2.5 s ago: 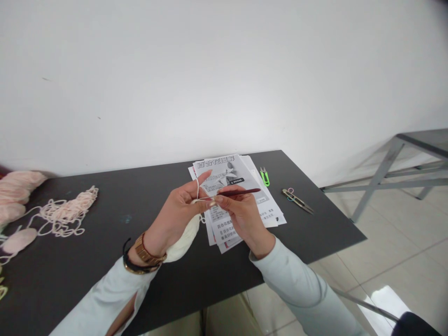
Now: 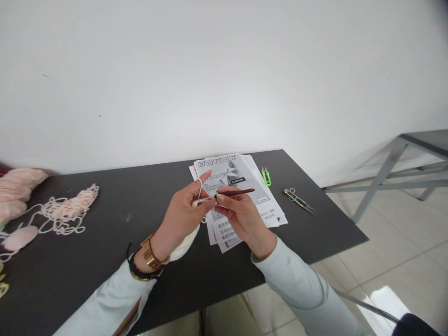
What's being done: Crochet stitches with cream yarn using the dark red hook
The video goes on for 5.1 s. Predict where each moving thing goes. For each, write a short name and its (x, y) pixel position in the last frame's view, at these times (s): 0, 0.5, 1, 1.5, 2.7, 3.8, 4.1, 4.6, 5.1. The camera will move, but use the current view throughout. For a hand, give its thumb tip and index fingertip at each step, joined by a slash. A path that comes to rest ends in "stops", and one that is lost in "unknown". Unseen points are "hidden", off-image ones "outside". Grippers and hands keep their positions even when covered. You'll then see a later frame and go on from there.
left hand: (217, 199)/(215, 201) (220, 200)/(221, 189) (219, 201)/(217, 178) (220, 198)/(215, 199) (221, 202)/(219, 180) (220, 201)/(214, 173) (219, 199)/(211, 170) stops

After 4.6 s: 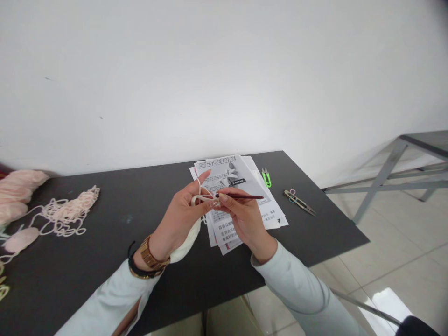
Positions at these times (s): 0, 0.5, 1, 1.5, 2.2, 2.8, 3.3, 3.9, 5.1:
dark red crochet hook: (233, 195) (230, 195) (232, 191) (235, 190) (230, 216) (235, 190) (243, 191) (250, 192) (245, 191)
cream yarn crochet piece: (215, 201) (214, 201) (216, 199) (215, 200) (211, 204) (215, 207) (217, 214) stops
left hand: (218, 200)/(210, 171) (219, 200)/(209, 172) (218, 199)/(208, 170) (218, 199)/(214, 176) (216, 201)/(213, 179) (216, 208)/(216, 180) (219, 215)/(214, 220) (217, 216)/(211, 222) (220, 216)/(223, 201)
right hand: (220, 196)/(221, 192) (224, 193)/(223, 190) (230, 188)/(227, 187) (229, 188)/(231, 186) (225, 212)/(216, 207) (238, 187)/(234, 189) (246, 185)/(243, 189) (251, 189)/(247, 193) (247, 184)/(243, 189)

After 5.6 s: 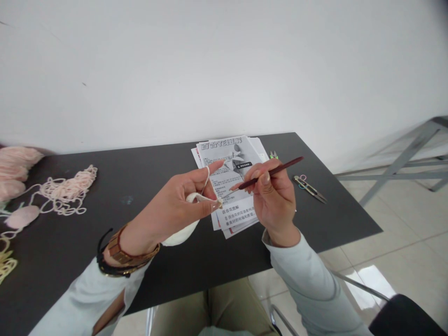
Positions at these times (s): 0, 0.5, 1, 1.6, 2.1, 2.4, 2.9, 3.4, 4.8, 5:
dark red crochet hook: (262, 177) (267, 182) (266, 179) (268, 186) (238, 215) (225, 218) (224, 214) (224, 209) (238, 180) (240, 183)
cream yarn crochet piece: (219, 201) (216, 198) (215, 199) (214, 197) (206, 193) (200, 188) (197, 185) (196, 180) (201, 173) (204, 175)
left hand: (220, 202)/(218, 206) (222, 198)/(224, 186) (222, 198)/(221, 193) (219, 197)/(221, 192) (211, 192)/(211, 164) (203, 186)/(207, 164) (201, 181)/(197, 153) (201, 177)/(202, 166) (209, 177)/(199, 151) (210, 179)/(199, 146)
right hand: (262, 173)/(258, 177) (262, 183)/(257, 183) (263, 178)/(258, 180) (257, 189)/(254, 187) (229, 210)/(221, 217) (220, 214)/(208, 217) (222, 213)/(207, 212) (221, 211)/(209, 205) (235, 180)/(238, 174) (232, 184)/(237, 177)

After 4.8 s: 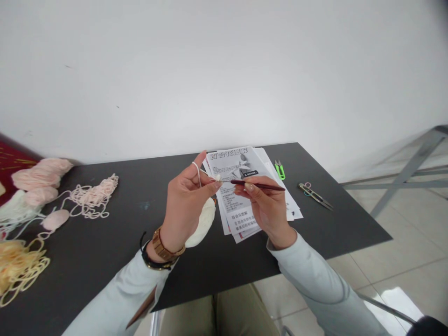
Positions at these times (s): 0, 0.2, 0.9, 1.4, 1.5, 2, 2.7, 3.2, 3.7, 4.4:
dark red crochet hook: (249, 185) (251, 187) (246, 209) (260, 202) (263, 200) (270, 176) (251, 175) (247, 178) (246, 180) (243, 200)
cream yarn crochet piece: (217, 179) (219, 181) (221, 181) (218, 181) (219, 182) (222, 190) (223, 183) stops
left hand: (225, 182)/(215, 160) (226, 184)/(214, 156) (227, 183)/(216, 165) (227, 185)/(214, 155) (228, 185)/(215, 154) (230, 191)/(227, 181) (229, 186)/(226, 161) (227, 183)/(217, 154) (227, 181)/(208, 157) (226, 182)/(211, 159)
right hand: (246, 185)/(248, 180) (244, 188)/(248, 182) (244, 209)/(232, 199) (248, 201)/(243, 197) (250, 198)/(247, 194) (261, 174)/(258, 176) (249, 170)/(247, 172) (247, 173)/(245, 176) (245, 176)/(244, 176) (237, 200)/(232, 190)

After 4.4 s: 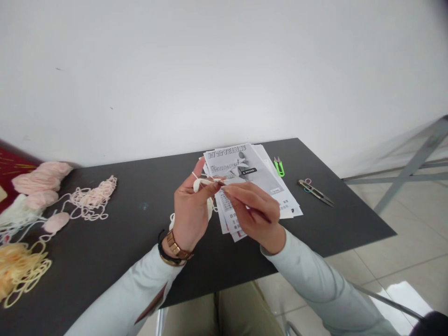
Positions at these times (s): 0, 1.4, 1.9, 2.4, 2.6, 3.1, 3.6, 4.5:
dark red crochet hook: (239, 199) (262, 182) (266, 185) (264, 183) (260, 181) (246, 180) (246, 181) (253, 192)
cream yarn crochet piece: (218, 182) (219, 189) (220, 195) (221, 200) (223, 199) (224, 185) (220, 188) (226, 188)
left hand: (222, 180)/(207, 157) (224, 191)/(222, 164) (225, 199)/(229, 172) (226, 206)/(229, 178) (229, 205)/(232, 181) (234, 190)/(230, 172) (230, 187)/(230, 186) (222, 186)/(220, 156)
right hand: (234, 199)/(226, 189) (260, 181)/(257, 177) (263, 184)/(261, 183) (266, 181)/(260, 180) (263, 177)/(257, 178) (248, 175)/(243, 175) (245, 175)/(241, 176) (244, 190)/(245, 185)

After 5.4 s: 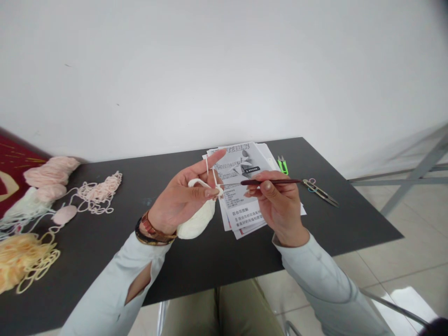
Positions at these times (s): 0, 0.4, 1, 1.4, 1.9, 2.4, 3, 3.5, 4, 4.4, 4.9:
dark red crochet hook: (264, 182) (265, 186) (267, 186) (251, 179) (250, 178) (249, 178) (247, 178) (248, 178) (255, 175) (261, 175) (267, 180)
cream yarn crochet piece: (220, 191) (219, 198) (218, 206) (225, 194) (228, 189) (228, 187) (229, 189) (232, 189) (233, 195) (233, 198) (229, 199)
left hand: (219, 190)/(225, 154) (218, 197)/(231, 160) (218, 205)/(236, 166) (227, 196)/(233, 167) (232, 191)/(230, 158) (231, 189)/(232, 186) (234, 189)/(234, 163) (236, 193)/(234, 167) (236, 197)/(238, 183) (235, 201)/(235, 176) (234, 203)/(232, 178)
right hand: (263, 181)/(259, 177) (265, 184)/(264, 183) (268, 186)/(265, 184) (256, 175)/(249, 175) (252, 173)/(245, 173) (250, 173)/(245, 174) (250, 172)/(244, 173) (250, 170)/(244, 174) (257, 168)/(250, 177) (262, 169)/(255, 177) (262, 178)/(256, 182)

